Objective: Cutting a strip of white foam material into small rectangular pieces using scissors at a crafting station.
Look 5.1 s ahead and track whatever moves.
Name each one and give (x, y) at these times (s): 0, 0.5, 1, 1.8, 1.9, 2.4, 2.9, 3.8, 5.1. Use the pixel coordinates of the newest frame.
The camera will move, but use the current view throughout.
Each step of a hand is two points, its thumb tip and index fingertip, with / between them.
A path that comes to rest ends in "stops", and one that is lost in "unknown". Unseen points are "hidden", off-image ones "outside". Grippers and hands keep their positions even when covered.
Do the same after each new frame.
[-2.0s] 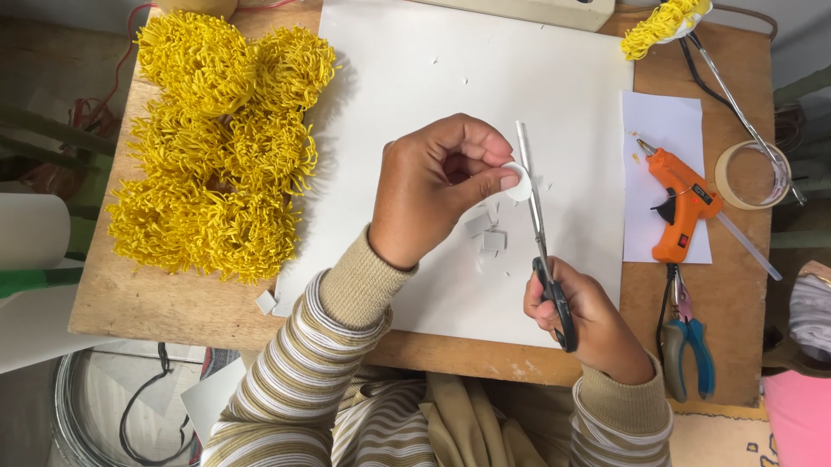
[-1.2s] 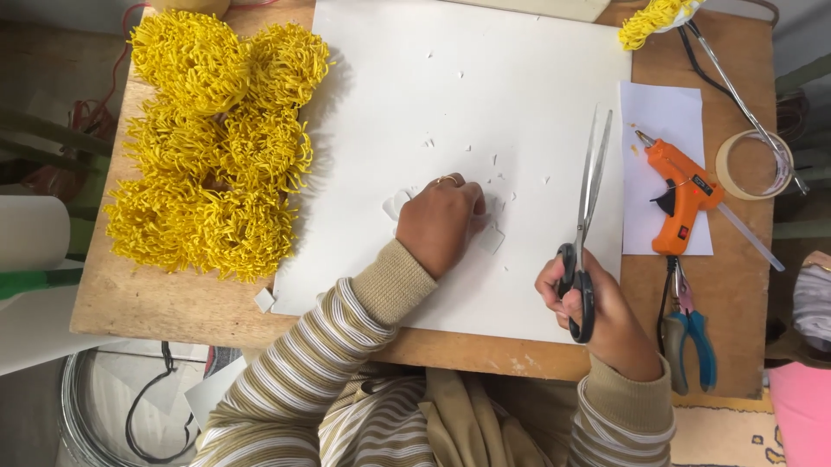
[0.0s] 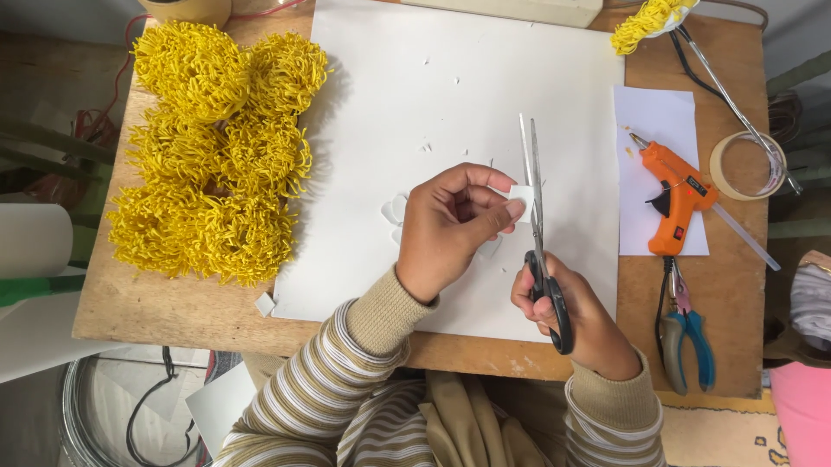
small white foam piece: (521, 202) (507, 188) (507, 198) (504, 181) (501, 179) (507, 195) (524, 186) (511, 181) (507, 182)
left hand: (517, 211)/(511, 189) (506, 190)/(507, 174) (507, 202)/(509, 183) (506, 181)/(495, 167) (503, 174)/(495, 163) (511, 187)/(500, 174) (525, 204)/(511, 171) (509, 182)/(507, 166) (513, 171)/(491, 142)

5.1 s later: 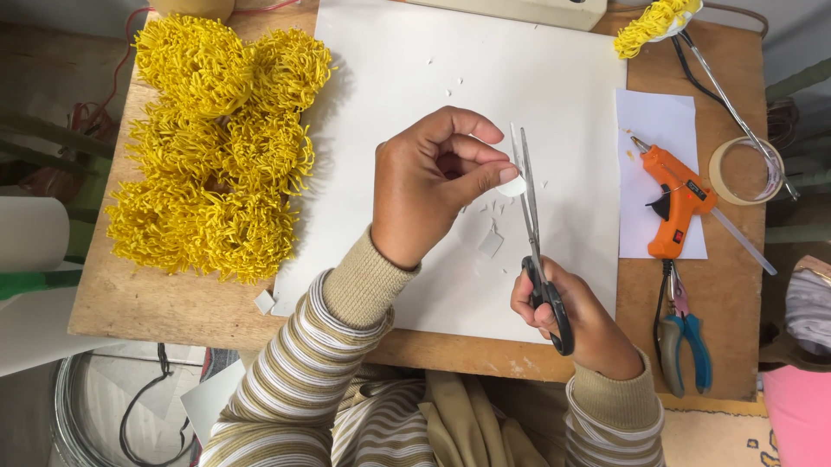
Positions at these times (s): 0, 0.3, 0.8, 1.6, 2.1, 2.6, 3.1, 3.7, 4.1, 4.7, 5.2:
black-handled scissors: (534, 241) (539, 238) (543, 235) (541, 227) (577, 232) (548, 246) (546, 249) (552, 246) (552, 244) (547, 243) (541, 241)
small white foam piece: (512, 183) (523, 186) (529, 177) (478, 179) hidden hidden hidden hidden hidden hidden hidden
small white foam piece: hidden hidden hidden hidden hidden (528, 207) (533, 214) (539, 213) (533, 210) (528, 202) (520, 192)
left hand: (517, 171)/(497, 142) (527, 178)/(506, 148) (530, 189)/(520, 170) (473, 190)/(473, 165) (455, 205)/(439, 188) (527, 216)/(517, 189) (532, 222)/(526, 202) (540, 223)/(534, 197) (531, 213)/(525, 190) (523, 201)/(528, 182) (523, 186)/(504, 154)
right hand: (531, 301)/(518, 297) (529, 302)/(517, 293) (533, 300)/(521, 293) (533, 284)/(527, 290) (561, 285)/(548, 285) (538, 307)/(523, 291) (540, 314)/(523, 296) (544, 316)/(522, 297) (544, 312)/(534, 302) (537, 307)/(528, 299) (534, 304)/(528, 300)

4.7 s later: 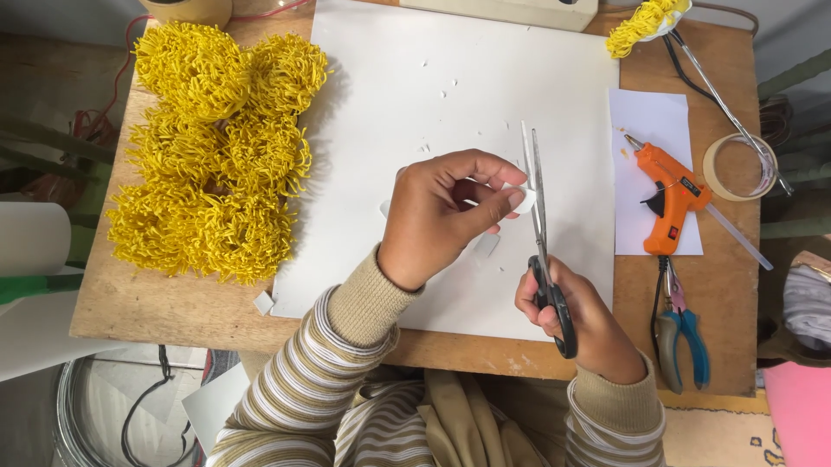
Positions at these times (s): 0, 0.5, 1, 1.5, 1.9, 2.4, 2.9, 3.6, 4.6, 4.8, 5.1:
black-handled scissors: (541, 240) (536, 239) (536, 235) (544, 237) (540, 235) (543, 239) (539, 238) (542, 231) (564, 252) (540, 262) (541, 259)
small white foam piece: (521, 198) (512, 189) (511, 172) (528, 199) (522, 192) (525, 203) (516, 197) hidden hidden hidden hidden
small white foam piece: (487, 244) (487, 244) (487, 244) (487, 244) (487, 244) (487, 244) (487, 244) (487, 244) (516, 222) (526, 227) (531, 231)
left hand: (516, 198)/(520, 180) (516, 184)/(496, 152) (517, 184)/(504, 159) (525, 209)/(521, 196) (518, 199)/(519, 188) (521, 199)/(520, 187) (516, 198)/(519, 179) (455, 195)/(453, 183) (515, 227)/(504, 209) (522, 230)/(511, 211) (530, 234)/(519, 215)
right hand: (532, 303)/(524, 296) (530, 300)/(525, 297) (528, 297)/(524, 294) (535, 302)/(524, 290) (528, 299)/(524, 294) (535, 305)/(524, 292) (531, 302)/(524, 296) (536, 288)/(532, 291) (557, 308)/(535, 294) (539, 325)/(519, 306) (537, 322)/(518, 304)

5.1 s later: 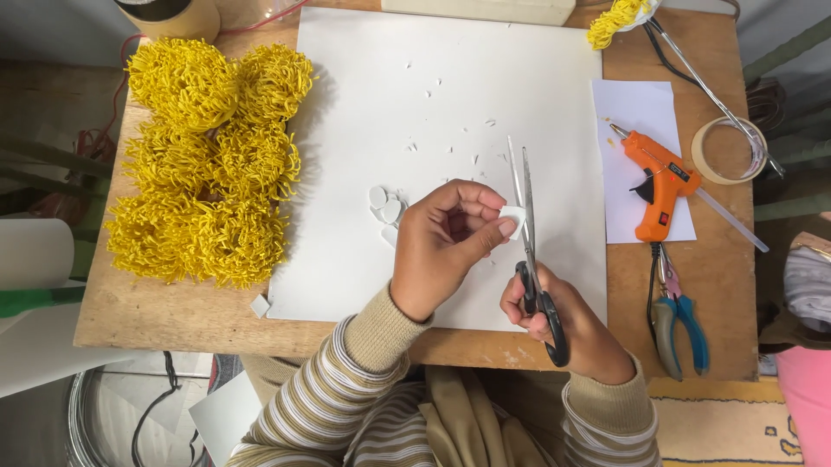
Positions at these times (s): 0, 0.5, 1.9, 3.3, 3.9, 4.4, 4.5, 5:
small white foam piece: (512, 222) (510, 214) (515, 190) (504, 186) (510, 197) (509, 190) (509, 189) (502, 195)
left hand: (514, 226)/(503, 208) (511, 218)/(498, 200) (521, 216)/(495, 175) (507, 192)/(498, 174) (509, 201)/(503, 183) (510, 202)/(502, 173) (507, 200)/(499, 178) (498, 193)/(501, 180)
right hand: (527, 313)/(511, 298) (528, 302)/(518, 298) (527, 299)/(515, 290) (526, 295)/(521, 291) (527, 297)/(517, 291) (531, 297)/(525, 294) stops

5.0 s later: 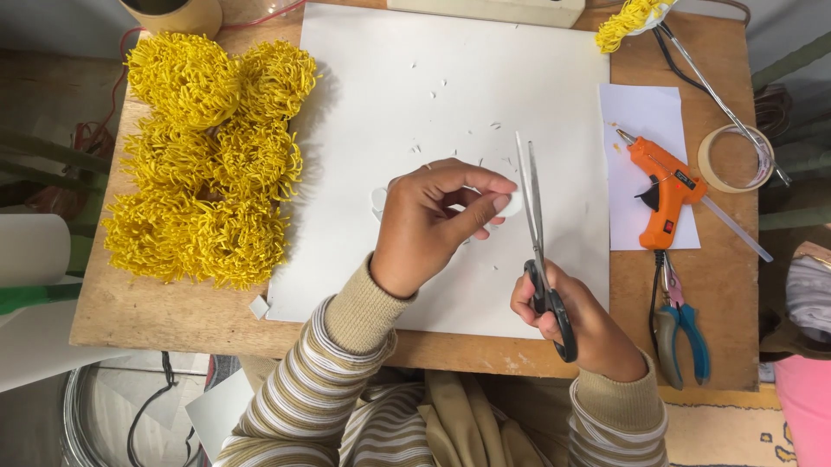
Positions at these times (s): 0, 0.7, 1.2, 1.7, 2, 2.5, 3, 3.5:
black-handled scissors: (538, 246) (534, 250) (534, 247) (532, 247) (534, 250) (531, 247) (690, 258) (747, 344)
left hand: (504, 200)/(507, 187) (506, 208)/(506, 188) (514, 212)/(506, 201) (513, 212)/(504, 201) (512, 211)/(496, 190) (506, 207)/(495, 186) (426, 222)/(430, 220) (391, 218)/(392, 205)
right hand: (535, 310)/(524, 300) (532, 310)/(525, 303) (527, 307)/(517, 298) (530, 304)/(518, 300) (532, 307)/(525, 303) (531, 303)/(531, 304) (674, 294)/(672, 281) (742, 377)/(759, 377)

